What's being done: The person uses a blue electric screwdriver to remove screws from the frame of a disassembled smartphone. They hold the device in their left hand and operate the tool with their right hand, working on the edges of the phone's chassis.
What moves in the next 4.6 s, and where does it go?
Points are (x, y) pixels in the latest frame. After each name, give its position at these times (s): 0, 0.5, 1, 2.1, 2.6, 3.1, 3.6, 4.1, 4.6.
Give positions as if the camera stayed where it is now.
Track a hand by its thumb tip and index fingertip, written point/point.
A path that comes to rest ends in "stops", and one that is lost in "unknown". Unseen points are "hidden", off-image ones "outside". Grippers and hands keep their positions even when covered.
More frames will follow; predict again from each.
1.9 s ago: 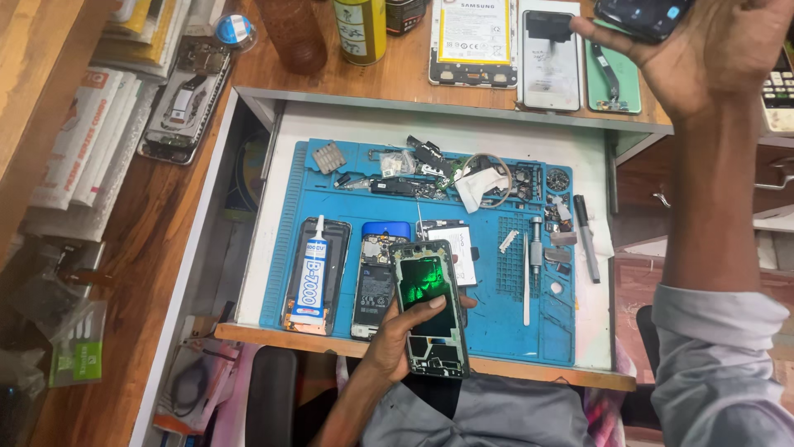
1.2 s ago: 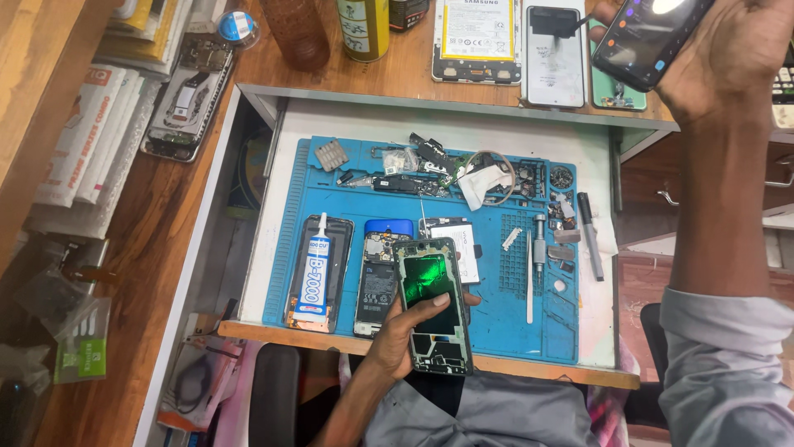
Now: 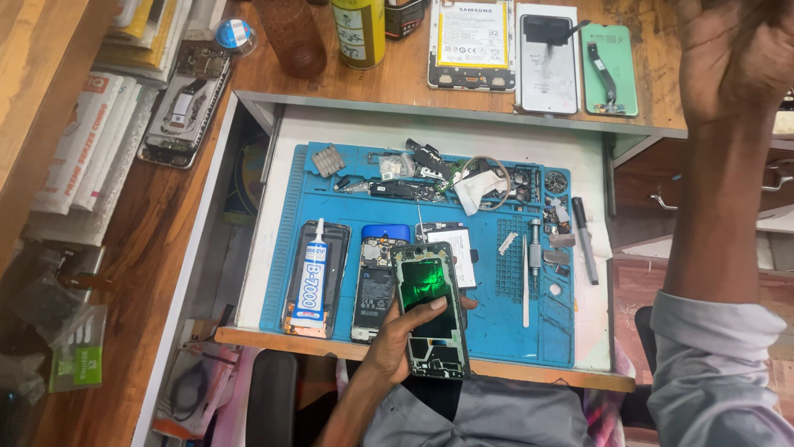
black smartphone with lit screen: (664, 18) (681, 18) (663, 23) hidden hidden hidden hidden hidden hidden
blue electric screwdriver: hidden hidden hidden hidden hidden hidden hidden (512, 273) (544, 305)
left hand: (443, 301)/(458, 284) (445, 299)/(458, 285) (445, 300)/(460, 282) (445, 298)/(461, 285) (444, 299)/(459, 284) (444, 303)/(458, 285) (444, 303)/(459, 286) (434, 302)/(453, 274) (447, 325)/(464, 286)
right hand: (787, 1)/outside outside outside outside unknown

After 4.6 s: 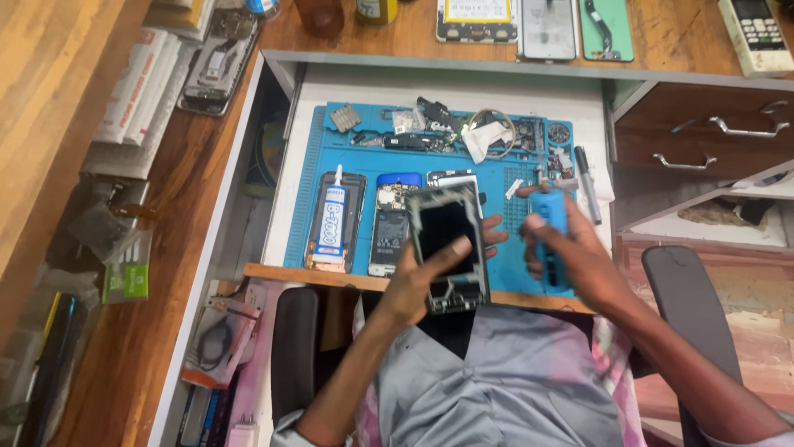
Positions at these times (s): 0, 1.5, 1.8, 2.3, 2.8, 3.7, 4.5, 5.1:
disassembled smartphone frame: (448, 248) (403, 230) (403, 228) (403, 227) (400, 229) (394, 232) stops
blue electric screwdriver: (550, 233) (498, 316) (497, 312) (494, 308) (496, 308) (498, 301) stops
left hand: (462, 242)/(476, 217) (433, 228)/(419, 195) (436, 229)/(419, 195) (449, 233)/(420, 195) (447, 232)/(418, 194) (448, 243)/(414, 198) stops
right hand: (532, 226)/(517, 205) (478, 308)/(462, 288) (477, 306)/(463, 282) (476, 304)/(464, 281) (479, 304)/(462, 277) stops

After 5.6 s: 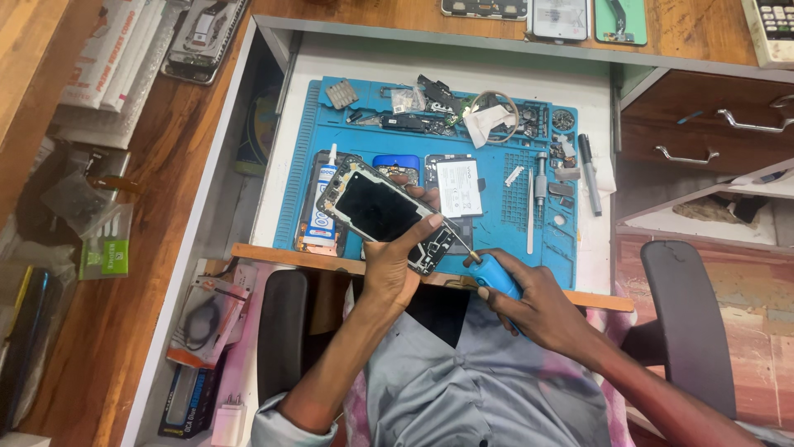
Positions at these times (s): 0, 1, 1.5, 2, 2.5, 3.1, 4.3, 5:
left hand: (438, 224)/(404, 181) (439, 225)/(399, 177) (425, 212)/(393, 177) (420, 208)/(388, 178) (416, 207)/(385, 177) (420, 208)/(397, 171) (443, 227)/(415, 189) (438, 220)/(409, 186)

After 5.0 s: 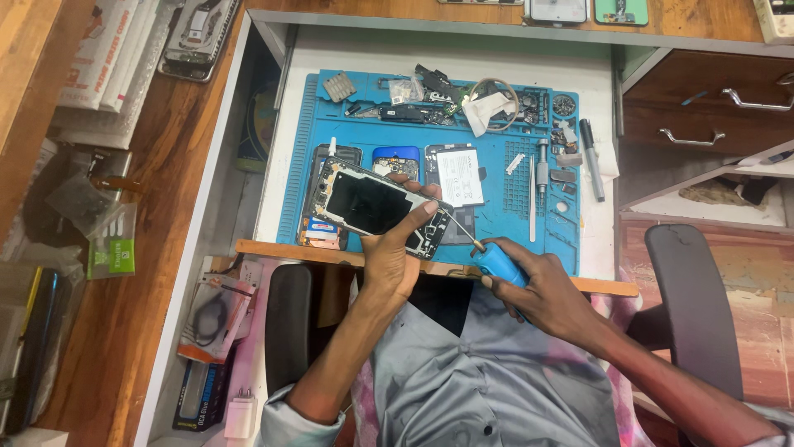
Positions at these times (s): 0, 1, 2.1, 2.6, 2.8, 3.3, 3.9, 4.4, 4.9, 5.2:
disassembled smartphone frame: (382, 209) (376, 209) (436, 223) (427, 215) (405, 207) (381, 200) (383, 207) (381, 215) stops
blue electric screwdriver: (502, 271) (499, 273) (530, 266) (526, 265) (519, 276) (498, 295) (505, 281) stops
left hand: (434, 211)/(404, 178) (415, 201)/(396, 178) (377, 209)/(480, 185) (366, 210)/(470, 188) (342, 211)/(441, 183) (362, 205)/(425, 177) (450, 225)/(421, 187) (446, 223)/(414, 189) stops
right hand: (484, 280)/(475, 251) (482, 282)/(475, 260) (500, 273)/(511, 230) (490, 268)/(512, 233) (487, 277)/(492, 251) (479, 296)/(460, 260) (487, 286)/(477, 264) (484, 286)/(471, 261) stops

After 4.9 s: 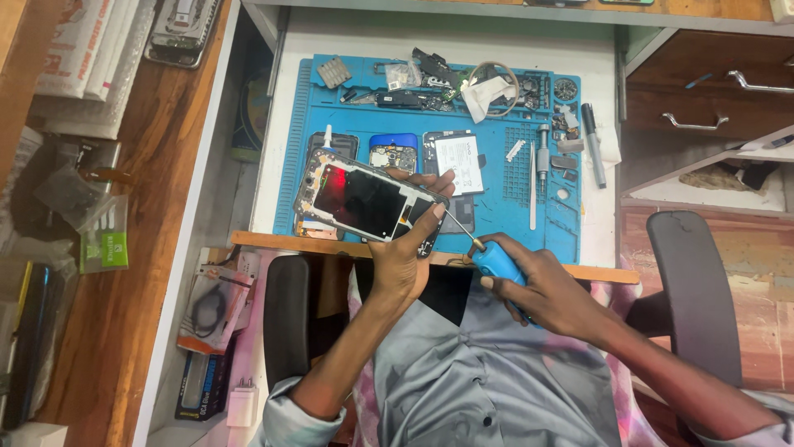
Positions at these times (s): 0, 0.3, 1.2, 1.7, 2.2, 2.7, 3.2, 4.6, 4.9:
blue electric screwdriver: (501, 272) (499, 269) (492, 277) (489, 276) (498, 265) (507, 260) (513, 251) stops
left hand: (443, 211)/(408, 174) (444, 213)/(408, 177) (440, 214)/(402, 182) (441, 213)/(401, 182) (416, 200)/(395, 169) (440, 210)/(411, 165) (456, 213)/(439, 175) (456, 212)/(431, 181) (457, 216)/(436, 183)
right hand: (483, 279)/(472, 251) (481, 276)/(469, 250) (473, 282)/(465, 258) (469, 283)/(461, 259) (478, 276)/(470, 251) (487, 274)/(478, 231) (502, 270)/(489, 222) (488, 267)/(485, 225) (490, 266)/(485, 224)

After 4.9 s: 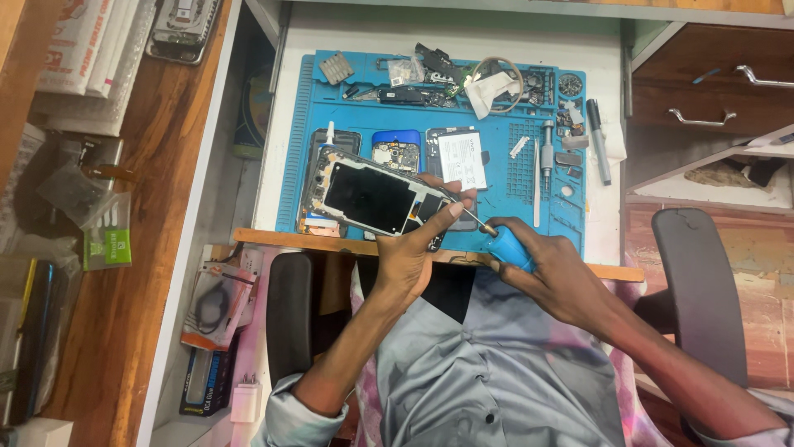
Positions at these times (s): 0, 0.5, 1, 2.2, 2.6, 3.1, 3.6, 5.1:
disassembled smartphone frame: (378, 200) (377, 202) (374, 205) (374, 212) (373, 214) (373, 214) (373, 229) (378, 202)
blue electric screwdriver: (512, 251) (512, 249) (509, 252) (498, 265) (500, 266) (500, 267) (493, 275) (519, 249)
right hand: (492, 265)/(488, 223) (492, 264)/(490, 222) (490, 266)/(487, 227) (483, 277)/(476, 239) (484, 277)/(476, 244) (483, 278)/(474, 247) (476, 282)/(468, 253) (505, 266)/(499, 226)

